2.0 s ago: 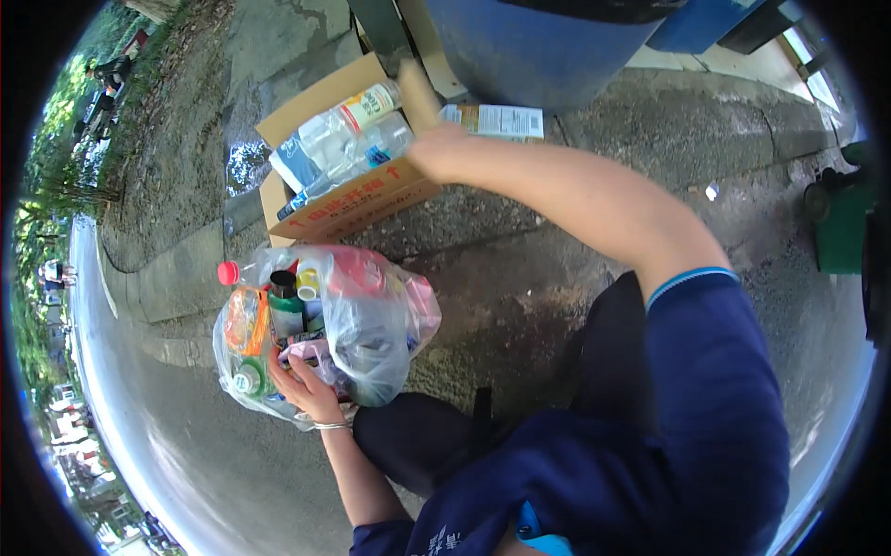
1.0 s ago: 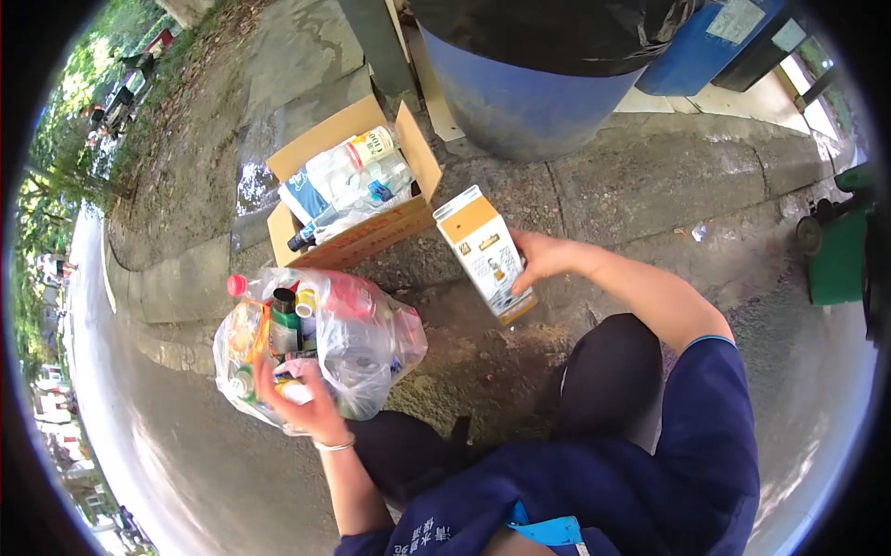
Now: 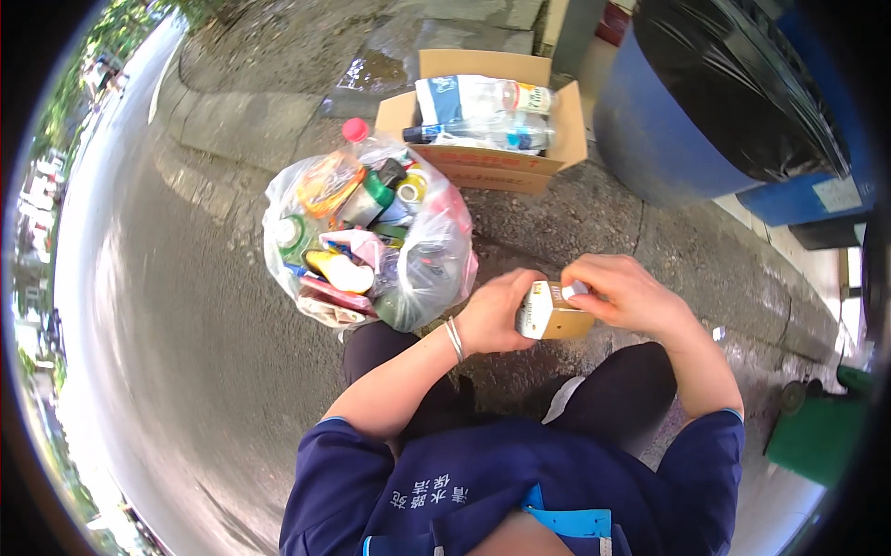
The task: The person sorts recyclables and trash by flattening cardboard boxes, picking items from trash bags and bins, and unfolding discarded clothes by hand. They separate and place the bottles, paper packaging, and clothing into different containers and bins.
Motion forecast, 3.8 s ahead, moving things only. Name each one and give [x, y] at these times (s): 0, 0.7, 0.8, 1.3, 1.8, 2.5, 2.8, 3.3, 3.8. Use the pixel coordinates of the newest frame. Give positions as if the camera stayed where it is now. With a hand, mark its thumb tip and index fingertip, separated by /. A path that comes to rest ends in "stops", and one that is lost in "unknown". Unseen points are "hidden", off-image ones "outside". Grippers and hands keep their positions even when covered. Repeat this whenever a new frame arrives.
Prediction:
white and yellow drink carton: [557, 311] [533, 297] [528, 293] [563, 293] [559, 319] stops
left hand: [534, 335]/[543, 283] [532, 320]/[526, 263] [529, 310]/[522, 254] [520, 305]/[510, 254] [516, 360]/[513, 331] [477, 438]/[467, 420] [487, 395]/[470, 367] [441, 533]/[403, 508] outside
right hand: [579, 298]/[579, 283] [466, 190]/[449, 144] [527, 238]/[517, 166] [597, 281]/[598, 276] [594, 330]/[599, 327] [650, 490]/[650, 494] [660, 548]/[658, 552] [746, 461]/[747, 456] [726, 546]/[723, 550]

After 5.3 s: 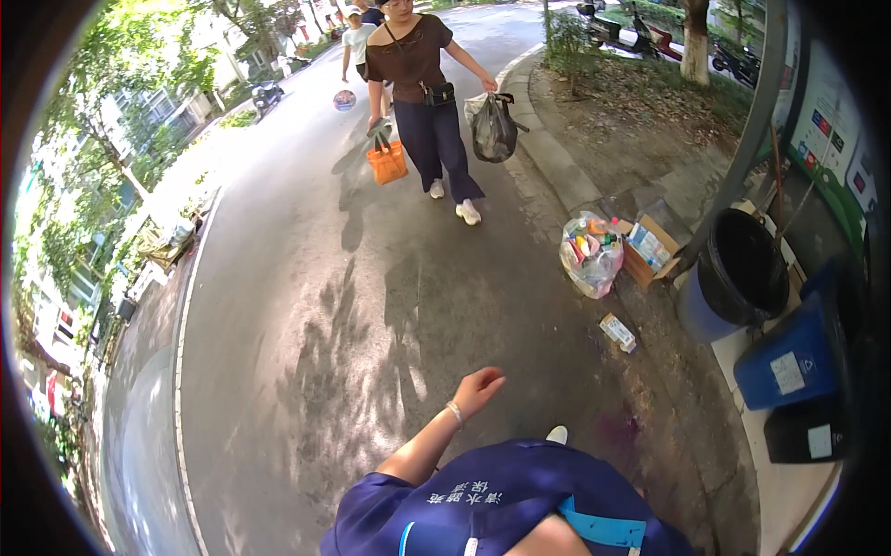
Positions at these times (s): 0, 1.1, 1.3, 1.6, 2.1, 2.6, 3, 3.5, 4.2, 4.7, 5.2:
right hand: [622, 494]/[624, 489] outside outside outside outside outside outside outside [636, 472]/[638, 468] [680, 385]/[681, 382] [674, 384]/[674, 385]

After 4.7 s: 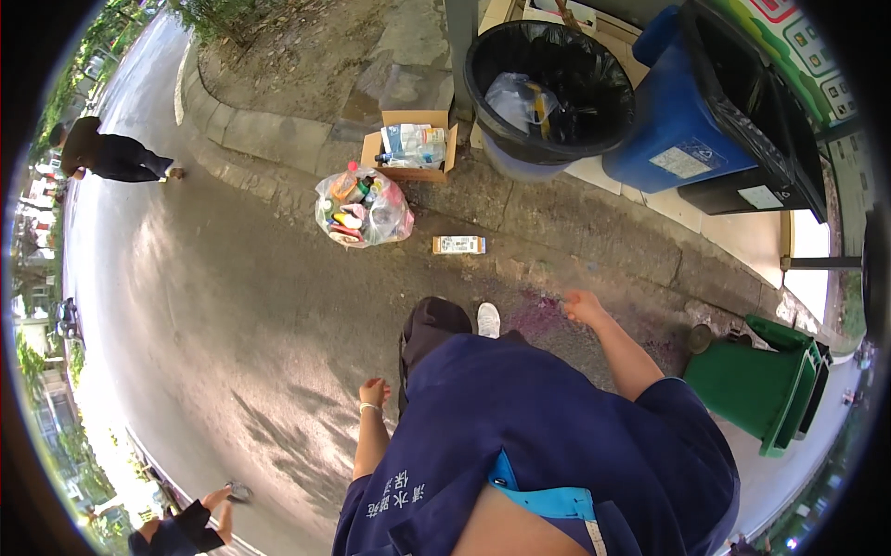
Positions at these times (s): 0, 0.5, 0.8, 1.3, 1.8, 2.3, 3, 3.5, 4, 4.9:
white and yellow drink carton: [459, 245] [459, 245] [459, 245] [459, 245] [459, 245] [459, 245] [459, 245] [463, 251] [438, 225] [356, 244]
left hand: [383, 380]/[384, 379] [355, 256]/[355, 257] [344, 204]/[345, 206] [346, 221]/[347, 223] [365, 194]/[365, 196] [383, 182]/[384, 182] [392, 258]/[390, 256] [381, 274]/[377, 273] [367, 267]/[362, 271] [350, 249]/[352, 251]
right hand: [566, 305]/[564, 297] [559, 295]/[560, 298] [516, 232]/[518, 230] [521, 227]/[523, 226] [536, 208]/[538, 206] [543, 257]/[541, 263] [482, 227]/[485, 220] [463, 249]/[460, 238] [448, 225]/[448, 218] [353, 241]/[352, 237]

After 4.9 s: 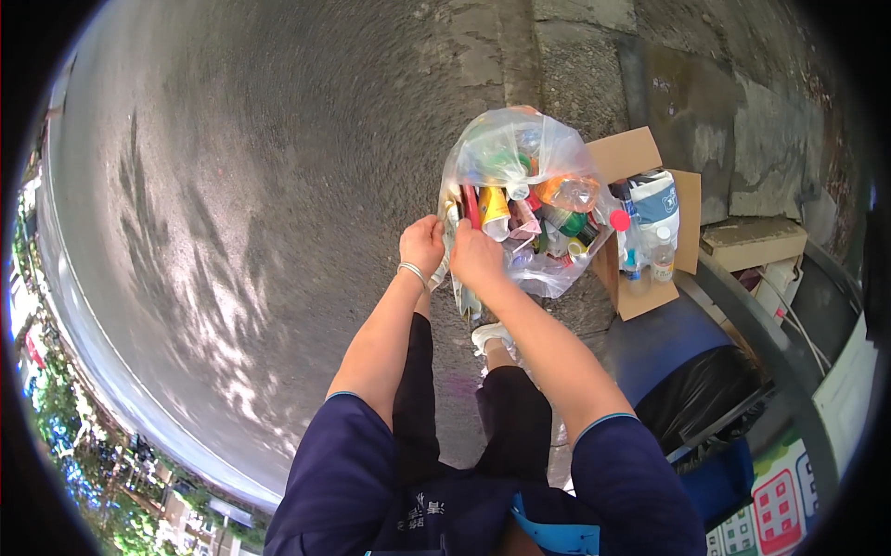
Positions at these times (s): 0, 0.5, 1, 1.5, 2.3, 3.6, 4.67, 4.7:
white and yellow drink carton: [458, 264] [459, 273] [464, 264] [448, 226] hidden hidden hidden hidden
translucent plastic bag of tissues and scraps: hidden hidden hidden hidden hidden [692, 346] [710, 454] [712, 461]
black parcel wrapper with yellow tape: [674, 387] [674, 387] [674, 387] [674, 387] [674, 387] [674, 387] [711, 487] [713, 490]
left hand: [438, 223]/[437, 225] [451, 202]/[447, 206] [453, 210]/[451, 208] [445, 213]/[450, 212] [402, 200]/[401, 197] [664, 402]/[677, 393] [756, 502]/[747, 502] [756, 507]/[747, 507]
right hand: [458, 245]/[464, 234] [460, 232]/[467, 227] [452, 201]/[459, 199] [459, 247]/[467, 215] [512, 363]/[517, 354] [652, 468]/[654, 467] [677, 487]/[683, 487] [685, 495]/[692, 497]

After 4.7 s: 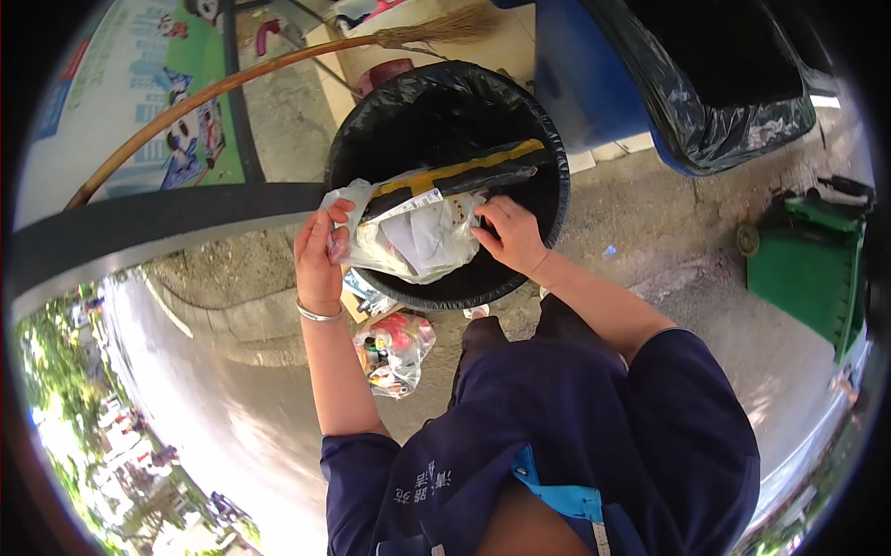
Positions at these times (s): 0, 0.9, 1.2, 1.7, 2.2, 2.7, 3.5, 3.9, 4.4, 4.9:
translucent plastic bag of tissues and scraps: [411, 236] [383, 320] [377, 337] [374, 315] [381, 296] [394, 308] [416, 290] hidden [739, 73] [753, 35]
black parcel wrapper with yellow tape: [448, 178] [459, 168] [483, 161] [505, 204] stops
white paper sheet: [412, 236] [378, 313] [377, 330] [406, 268] [424, 233] [426, 235] [441, 150] [631, 65] [740, 43] [747, 66]
folded brown cardboard piece: hidden [540, 251] [551, 264] [535, 210] stops
left hand: [320, 212]/[341, 220] [277, 324]/[294, 315] [290, 356]/[309, 336] [304, 371]/[314, 357] [309, 357]/[321, 343] [327, 351]/[335, 340] [312, 203]/[348, 139] unknown
right hand: [478, 233]/[481, 210] [500, 222]/[505, 200] [505, 216]/[520, 186] [430, 323]/[404, 300] [460, 271]/[450, 252] [471, 238]/[478, 237] [522, 148]/[527, 149] unknown

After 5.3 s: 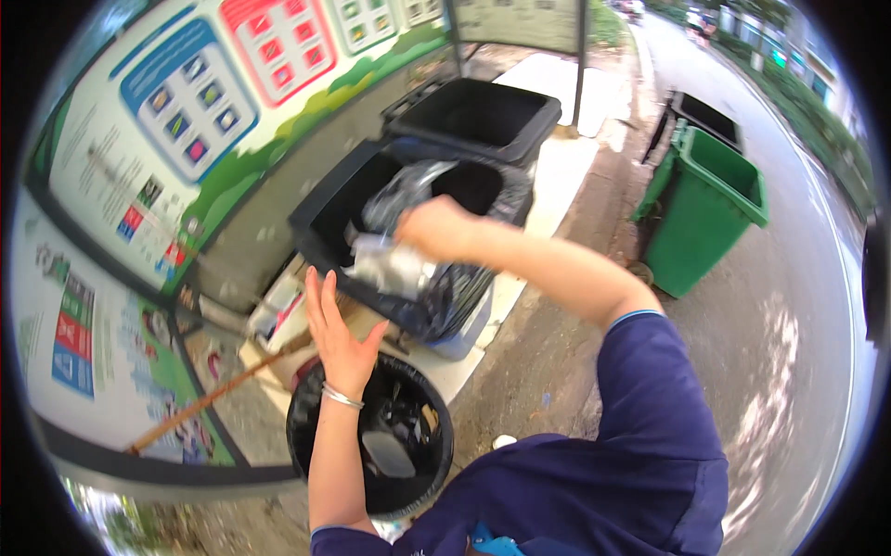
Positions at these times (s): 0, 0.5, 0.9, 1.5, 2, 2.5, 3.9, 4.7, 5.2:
translucent plastic bag of tissues and scraps: [401, 208] [390, 193] [440, 225] [404, 258] [411, 253] stops
black parcel wrapper with yellow tape: [420, 421] [420, 421] [420, 421] [420, 421] [420, 421] [417, 436] [340, 443] [352, 428] [338, 449]
white paper sheet: [390, 264] [378, 264] [303, 265] [293, 295] [339, 521] [402, 554] [413, 492] [384, 524] [383, 508]
folded brown cardboard piece: [430, 417] [430, 417] [430, 417] [430, 417] [430, 417] [448, 434] [385, 464] [360, 496] [339, 525]
left hand: [381, 324]/[333, 272] [334, 265]/[337, 252] [286, 285]/[281, 290] [279, 326]/[272, 323] [347, 546]/[345, 548] outside [365, 476]/[372, 478] [352, 500]/[362, 512] [346, 518]/[344, 514]
right hand: [417, 242]/[415, 241] [415, 266]/[385, 233] [475, 189]/[474, 190] [393, 237]/[391, 233] [375, 344]/[373, 337] [438, 428]/[429, 416] [379, 430]/[368, 426] [352, 365]/[354, 353] [341, 382]/[343, 377]

